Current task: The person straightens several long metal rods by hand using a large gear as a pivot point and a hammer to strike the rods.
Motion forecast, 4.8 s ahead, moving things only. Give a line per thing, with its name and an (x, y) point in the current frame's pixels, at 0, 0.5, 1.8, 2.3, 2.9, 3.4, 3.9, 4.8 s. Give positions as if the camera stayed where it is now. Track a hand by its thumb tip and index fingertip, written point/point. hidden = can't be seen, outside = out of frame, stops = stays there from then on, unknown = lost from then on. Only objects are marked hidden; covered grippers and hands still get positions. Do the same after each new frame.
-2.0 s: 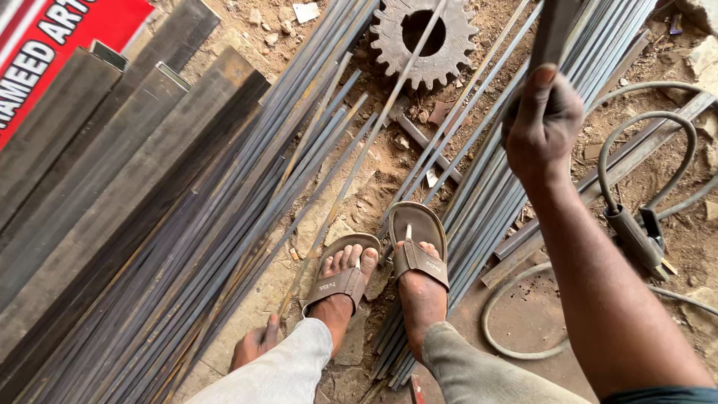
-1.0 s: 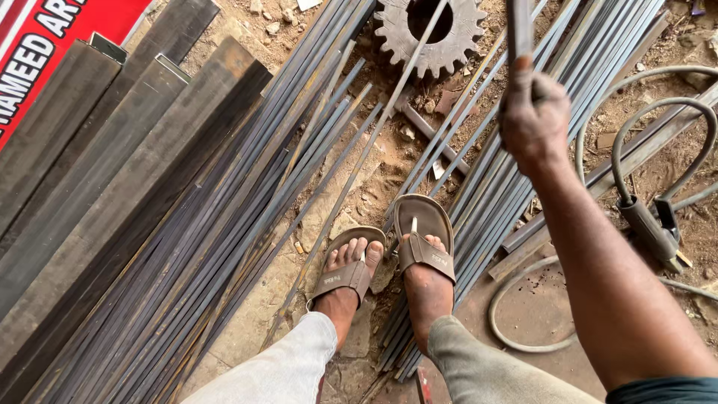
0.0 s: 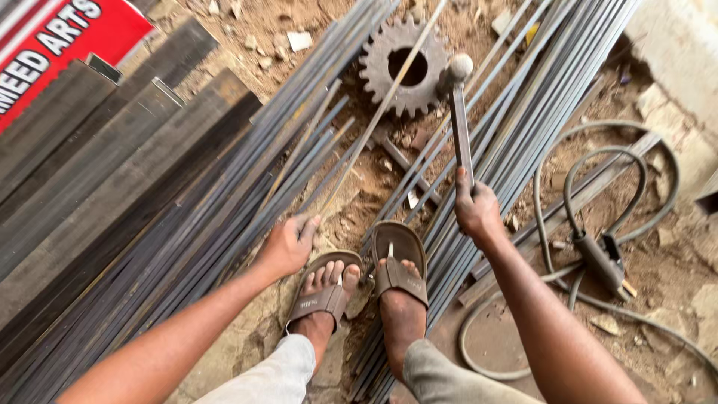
hammer with metal handle: (460, 129) (472, 98) (455, 78) (463, 123) (455, 96) (449, 120) (426, 117) (454, 127)
long thin metal rod: (384, 107) (517, 52) (606, 52) (400, 89) (389, 113) (445, 98) (403, 112) (362, 126)
left hand: (323, 214)/(324, 219) (513, 113)/(514, 145) (539, 59)/(585, 74) (350, 188)/(358, 200) (337, 226)/(334, 244) (421, 184)/(426, 204) (448, 56)/(461, 111) (297, 278)/(285, 281)
right hand: (463, 171)/(460, 204) (480, 168)/(466, 174) (461, 175)/(458, 186) (461, 167)/(456, 195) (463, 133)/(456, 156) (454, 168)/(452, 197) (459, 187)/(454, 215) (453, 169)/(453, 197)

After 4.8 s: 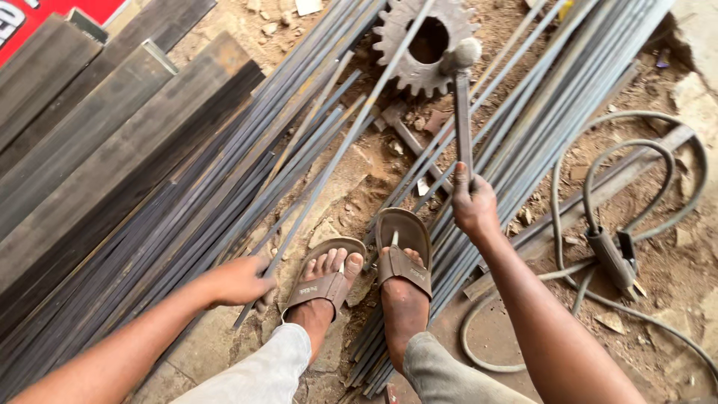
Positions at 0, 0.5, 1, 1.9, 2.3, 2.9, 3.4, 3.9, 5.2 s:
hammer with metal handle: (463, 121) (466, 117) (468, 115) (467, 114) (472, 112) (547, 100) (528, 132) (496, 142) (457, 160)
long thin metal rod: (365, 112) (344, 102) (284, 135) hidden hidden hidden hidden hidden hidden
long thin metal rod: (490, 90) (490, 90) (490, 90) (490, 90) (458, 126) (497, 21) (457, 64) (394, 81) (466, 40)
left hand: (287, 270)/(275, 271) (286, 213)/(272, 214) (105, 372)/(75, 370) (345, 219)/(340, 201) (357, 246)/(355, 235) (319, 142)/(289, 148) (255, 216)/(235, 220) (296, 265)/(296, 270) (425, 113)/(462, 120)
right hand: (458, 167)/(456, 196) (461, 161)/(461, 191) (462, 160)/(457, 190) (465, 158)/(461, 187) (470, 155)/(466, 187) (547, 165)/(527, 200) (522, 191)/(510, 217) (491, 185)/(484, 218) (453, 182)/(447, 205)

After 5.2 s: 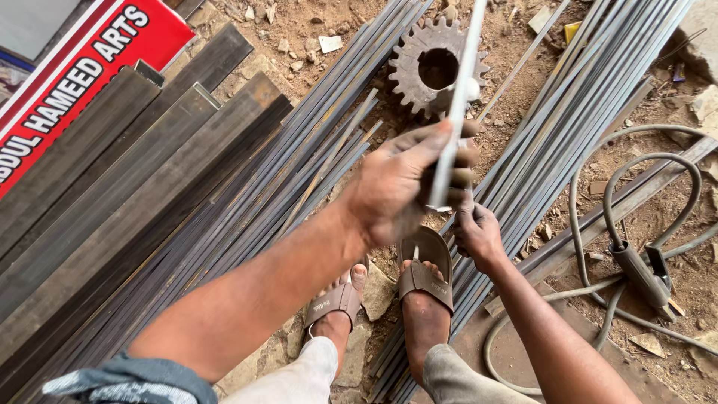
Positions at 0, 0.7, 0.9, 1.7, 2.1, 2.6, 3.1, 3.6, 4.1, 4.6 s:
hammer with metal handle: (466, 180) (604, 68) (462, 115) (473, 74) (464, 82) (489, 120) (486, 88) (567, 48) (467, 133) (453, 141)
long thin metal rod: (466, 73) (428, 76) (424, 79) (605, 105) (581, 109) (424, 102) (425, 105) (403, 127) (413, 121) (417, 112)
left hand: (434, 131)/(466, 136) (401, 161)/(399, 179) (398, 156)/(397, 180) (511, 87)/(544, 119) (481, 124)/(513, 129) (385, 193)/(389, 218) (380, 200)/(377, 227) (344, 242)/(339, 266) (361, 229)/(365, 242) (473, 137)/(487, 188)
right hand: (463, 200)/(459, 222) (519, 137)/(503, 155) (467, 158)/(464, 181) (486, 200)/(478, 200) (468, 206)/(463, 198) (483, 167)/(469, 190) (474, 119)/(475, 155) (530, 71)/(504, 91) (469, 166)/(468, 198) (473, 188)/(465, 211)

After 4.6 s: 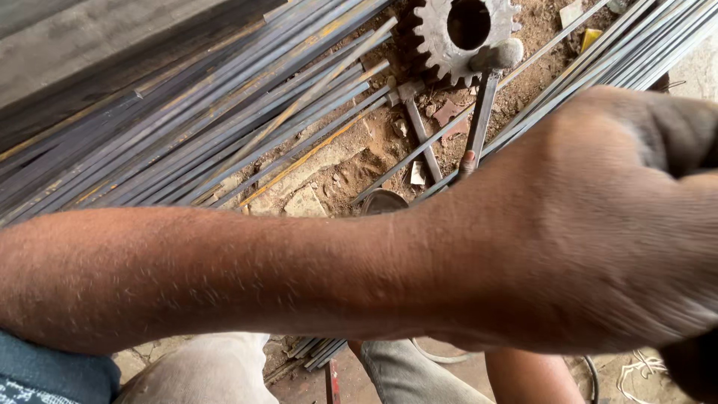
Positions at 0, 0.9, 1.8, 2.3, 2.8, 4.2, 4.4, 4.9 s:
hammer with metal handle: (481, 118) (513, 116) (500, 110) (491, 122) (495, 113) (496, 126) (518, 94) (507, 127)
long thin metal rod: (465, 66) (464, 51) (459, 58) (490, 75) (554, 108) (511, 96) (649, 317) hidden
left hand: outside (407, 122)/(405, 118) (425, 114)/(426, 125) (651, 217)/(689, 239) (521, 182)/(559, 194) (455, 197)/(459, 207) (511, 237)/(496, 239) (397, 209)/(386, 218)
right hand: (480, 179)/(459, 201) (493, 168)/(467, 193) (485, 154)/(470, 183) (496, 205)/(479, 224) (482, 172)/(465, 197) (485, 156)/(471, 185) stops

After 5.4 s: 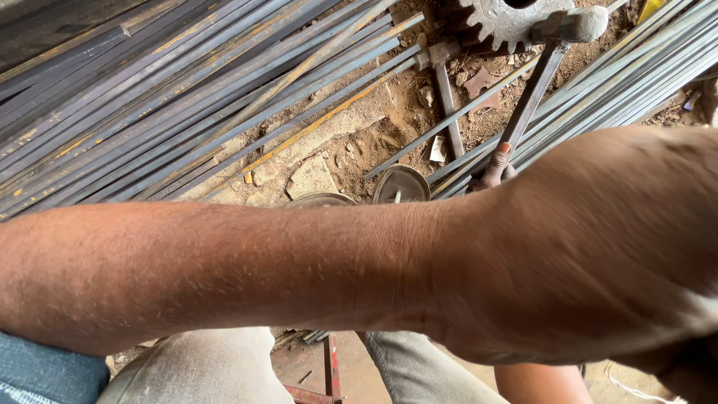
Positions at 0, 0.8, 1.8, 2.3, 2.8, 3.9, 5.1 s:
hammer with metal handle: (530, 99) (542, 98) outside (560, 101) (553, 109) outside (672, 13)
long thin metal rod: hidden (408, 56) (418, 55) (428, 50) (409, 75) (396, 72) (398, 76)
left hand: (656, 158)/(619, 236) (281, 201)/(244, 230) (235, 209)/(220, 203) (232, 206)/(210, 201) (358, 235)/(338, 208) (361, 227)/(340, 204) (361, 225)/(342, 201)
right hand: (505, 141)/(486, 171) (511, 147)/(490, 176) outside (525, 140)/(521, 150) (516, 155)/(505, 176) (707, 51)/(639, 78) (634, 52)/(596, 95)

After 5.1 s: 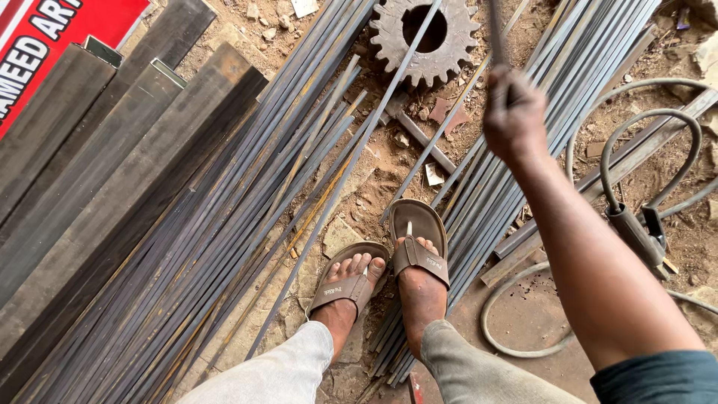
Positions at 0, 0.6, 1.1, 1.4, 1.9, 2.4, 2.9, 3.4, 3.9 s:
hammer with metal handle: (496, 31) (459, 115) (464, 114) (461, 80) (452, 106) (457, 110) (459, 119) (601, 25) (489, 90)
long thin metal rod: (361, 144) (373, 120) (448, 32) (652, 30) (555, 52) (491, 66) (371, 131) (371, 138) (371, 144)
left hand: (383, 266)/(366, 253) (357, 243)/(351, 228) (412, 147)/(413, 146) (648, 106)/(659, 149) (591, 107)/(655, 136) (454, 182)/(486, 193) (331, 287)/(330, 279) unknown
right hand: (487, 66)/(488, 99) (460, 152)/(465, 187) (465, 155)/(469, 188) (475, 173)/(470, 195) (483, 182)/(475, 205) (461, 158)/(459, 186) (464, 159)/(461, 189) (565, 89)/(528, 104) (491, 133)/(484, 162)

